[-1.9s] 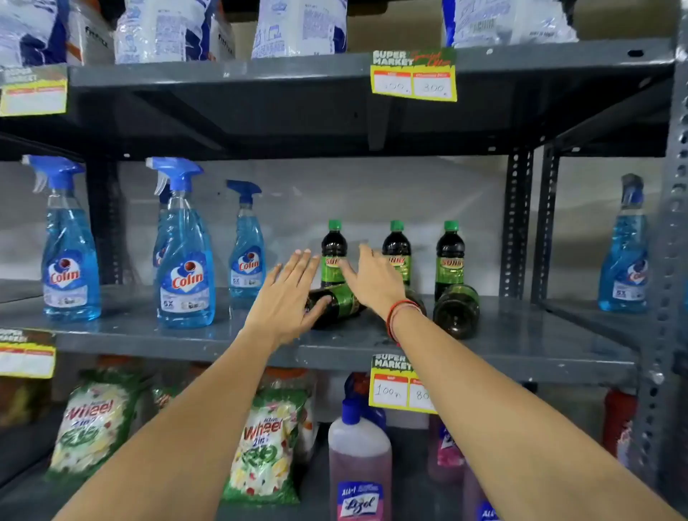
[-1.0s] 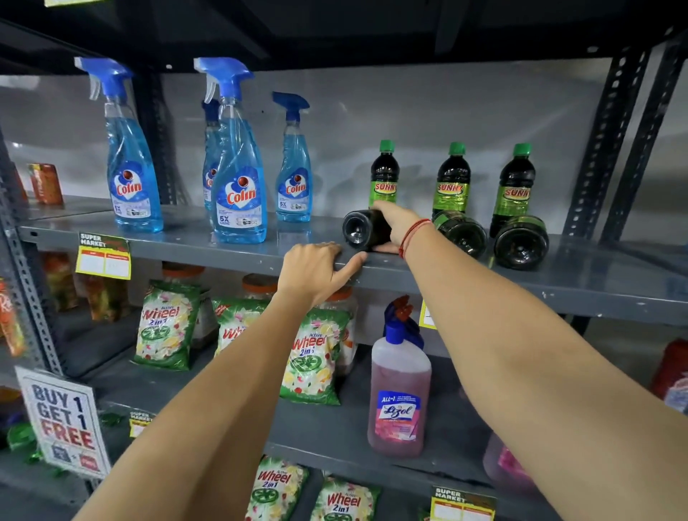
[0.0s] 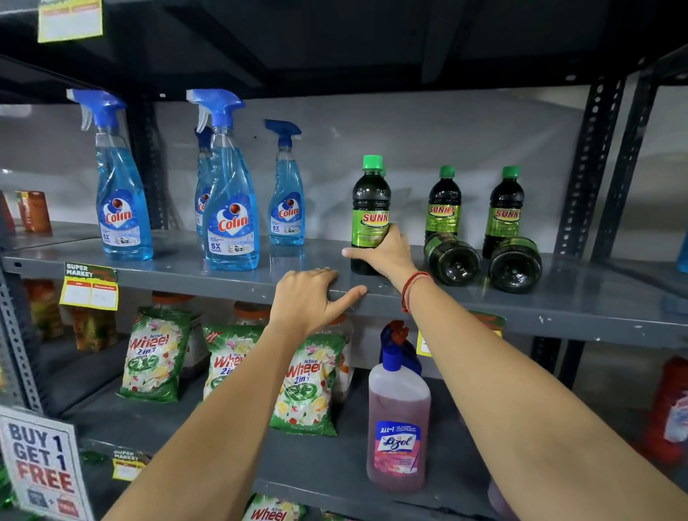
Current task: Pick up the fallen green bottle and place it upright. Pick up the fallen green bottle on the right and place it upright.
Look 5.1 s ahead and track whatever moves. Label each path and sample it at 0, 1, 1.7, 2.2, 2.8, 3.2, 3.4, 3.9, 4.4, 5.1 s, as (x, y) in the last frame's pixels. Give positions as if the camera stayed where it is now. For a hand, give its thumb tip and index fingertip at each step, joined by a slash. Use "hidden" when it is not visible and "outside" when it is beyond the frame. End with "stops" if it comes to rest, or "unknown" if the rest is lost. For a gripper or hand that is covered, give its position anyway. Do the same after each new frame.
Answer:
dark green Sunny bottle: (451, 259) (451, 259) (451, 259) (451, 259) (449, 252) (453, 221) (447, 221) (441, 221) (429, 221) (438, 222)
left hand: (363, 285)/(330, 286) (366, 292)/(329, 287) (367, 294)/(337, 280) (370, 286)/(343, 249) (434, 292)/(411, 293) stops
right hand: (341, 251)/(372, 234) (339, 250)/(365, 240) (337, 259)/(367, 242) (421, 224)/(453, 218) (425, 230)/(440, 239) (420, 234)/(461, 221) (418, 246)/(448, 232) (423, 245)/(436, 240) (401, 256)/(437, 232) (411, 259)/(436, 241)

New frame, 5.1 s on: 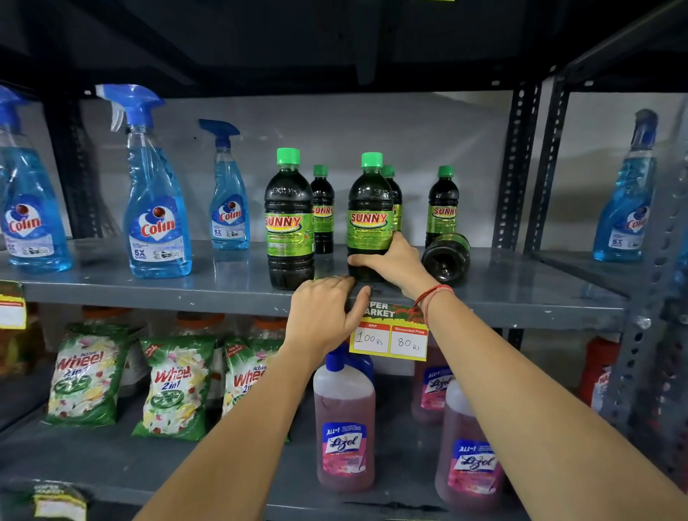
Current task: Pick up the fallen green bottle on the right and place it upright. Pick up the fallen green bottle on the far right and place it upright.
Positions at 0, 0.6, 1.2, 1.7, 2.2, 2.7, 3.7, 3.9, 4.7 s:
dark green Sunny bottle: (447, 258) (447, 258) (443, 263) (462, 256) (474, 221) (469, 221) (468, 223) (473, 227) (480, 229)
left hand: (364, 287)/(349, 290) (349, 284)/(345, 298) (434, 281)/(421, 275) (457, 292)/(433, 303) (456, 290)/(433, 302) (459, 292)/(434, 300) (458, 292)/(434, 303) (459, 292)/(436, 307) (487, 290)/(455, 243)
right hand: (346, 258)/(373, 239) (357, 263)/(385, 245) (420, 227)/(446, 248) (449, 236)/(453, 246) (450, 252)/(483, 228) (451, 260)/(465, 245) (443, 261)/(471, 245) (446, 264)/(476, 246) (491, 279)/(491, 250)

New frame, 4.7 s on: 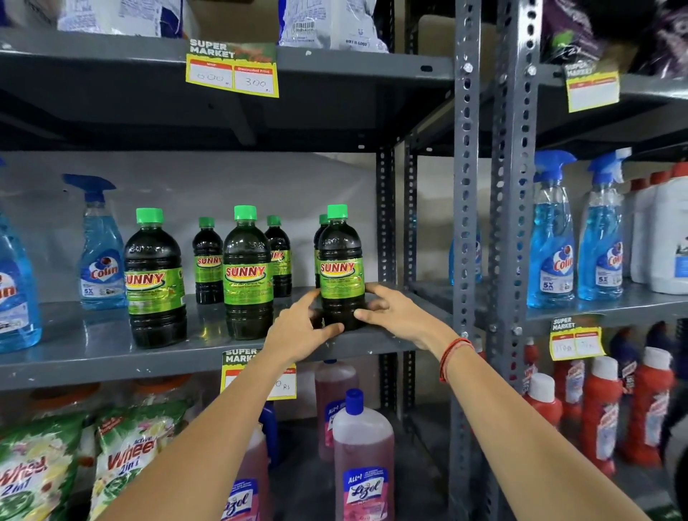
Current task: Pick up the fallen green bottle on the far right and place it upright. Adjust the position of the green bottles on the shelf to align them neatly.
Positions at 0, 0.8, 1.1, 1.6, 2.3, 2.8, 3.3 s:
dark green Sunny bottle: (247, 276) (247, 276) (250, 275) (261, 276) stops
left hand: (346, 324)/(323, 284) (240, 298)/(210, 262) (243, 323)/(213, 270) (261, 334)/(244, 274) (250, 323)/(234, 279) (139, 312)/(126, 274) (146, 346)/(144, 282)
right hand: (351, 314)/(355, 287) (286, 307)/(301, 274) (247, 307)/(280, 265) (256, 308)/(275, 274) (263, 297)/(297, 271) (150, 302)/(187, 268) (156, 321)/(184, 289)

